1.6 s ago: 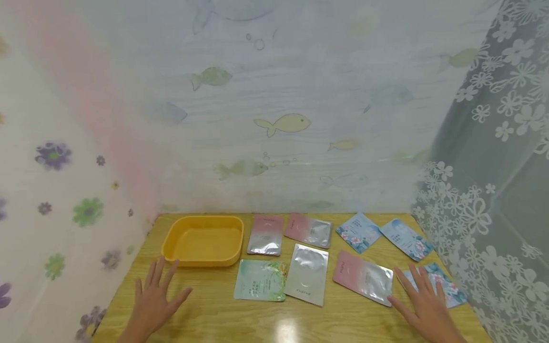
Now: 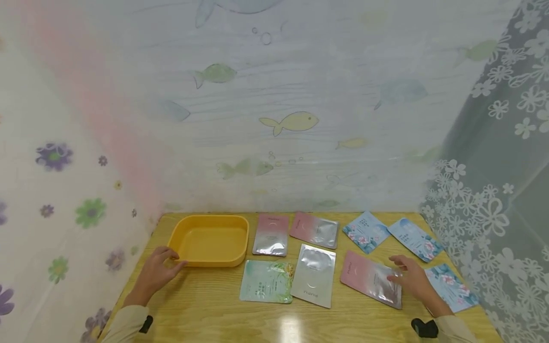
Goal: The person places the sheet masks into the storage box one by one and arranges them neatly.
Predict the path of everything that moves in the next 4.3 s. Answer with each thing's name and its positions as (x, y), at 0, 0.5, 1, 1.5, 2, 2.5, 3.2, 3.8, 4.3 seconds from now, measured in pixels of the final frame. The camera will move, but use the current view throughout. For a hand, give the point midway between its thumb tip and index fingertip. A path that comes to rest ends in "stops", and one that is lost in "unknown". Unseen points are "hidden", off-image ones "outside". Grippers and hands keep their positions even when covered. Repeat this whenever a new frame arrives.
pink and silver sheet mask packet: (371, 279) (370, 278) (367, 279) (365, 280) (368, 279) (364, 267) (333, 247) (305, 241) (283, 237)
right hand: (385, 268) (389, 273) (389, 274) (390, 279) (393, 280) (388, 268) (359, 244) (329, 235) (309, 230)

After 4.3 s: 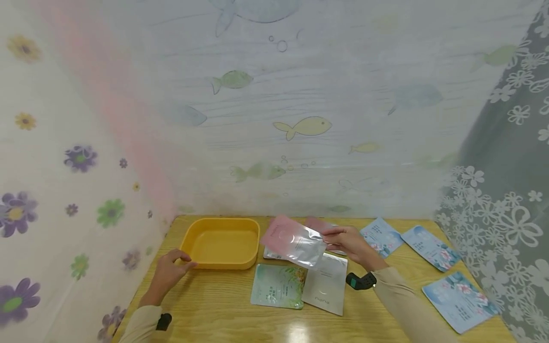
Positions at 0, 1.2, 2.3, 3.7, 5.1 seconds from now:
pink and silver sheet mask packet: (294, 241) (237, 232) (219, 243) stops
right hand: (320, 235) (260, 221) (237, 227) (255, 225) (296, 244)

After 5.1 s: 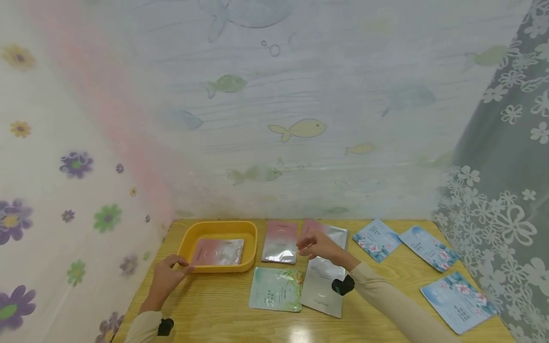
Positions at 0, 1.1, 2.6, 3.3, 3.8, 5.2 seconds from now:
cream and silver sheet mask packet: (323, 287) (323, 287) (321, 286) (324, 286) (327, 286) (301, 261)
right hand: (296, 249) (335, 254) (338, 266) (344, 266) (347, 267) (328, 253)

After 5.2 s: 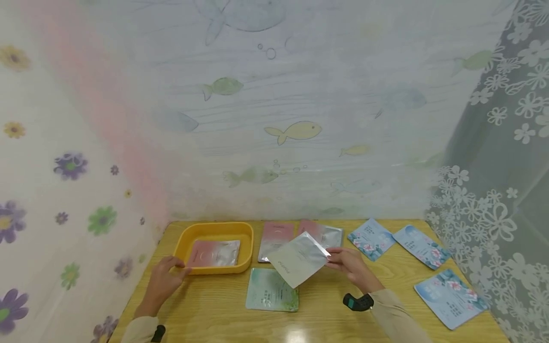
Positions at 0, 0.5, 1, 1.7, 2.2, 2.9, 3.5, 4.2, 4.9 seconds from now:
cream and silver sheet mask packet: (298, 259) (282, 250) (266, 247) (244, 243) (231, 242) (217, 244) (213, 249) stops
right hand: (325, 253) (310, 246) (293, 245) (270, 243) (255, 243) (238, 243) (232, 248) (232, 252) (231, 257)

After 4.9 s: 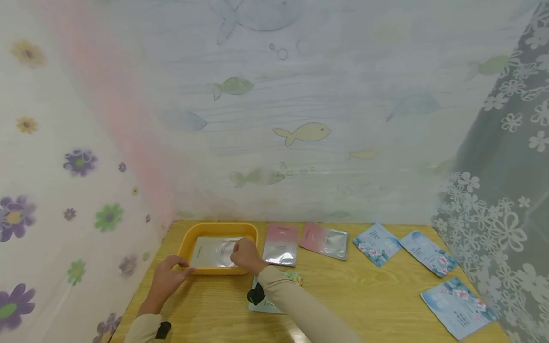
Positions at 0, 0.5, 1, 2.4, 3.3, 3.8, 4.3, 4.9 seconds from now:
green sheet mask packet: (274, 294) (274, 294) (274, 294) (274, 294) (278, 292) (277, 292) (277, 291) (282, 285)
right hand: (236, 257) (242, 252) (261, 255) (293, 272) (296, 275) (296, 276) (297, 275) (303, 271)

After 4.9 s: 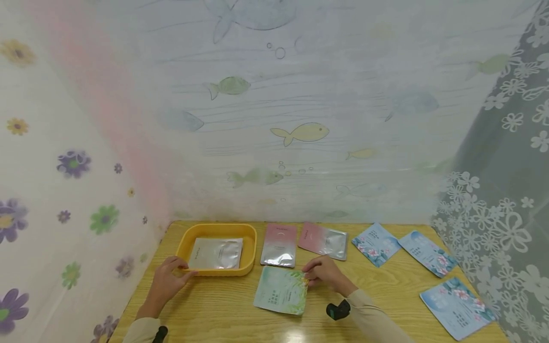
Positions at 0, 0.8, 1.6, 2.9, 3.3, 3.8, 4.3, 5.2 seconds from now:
green sheet mask packet: (281, 290) (283, 279) (271, 266) (236, 247) (228, 244) (222, 247) (218, 251) (215, 253)
right hand: (302, 272) (305, 263) (295, 251) (261, 233) (251, 228) (242, 229) (237, 233) (235, 241)

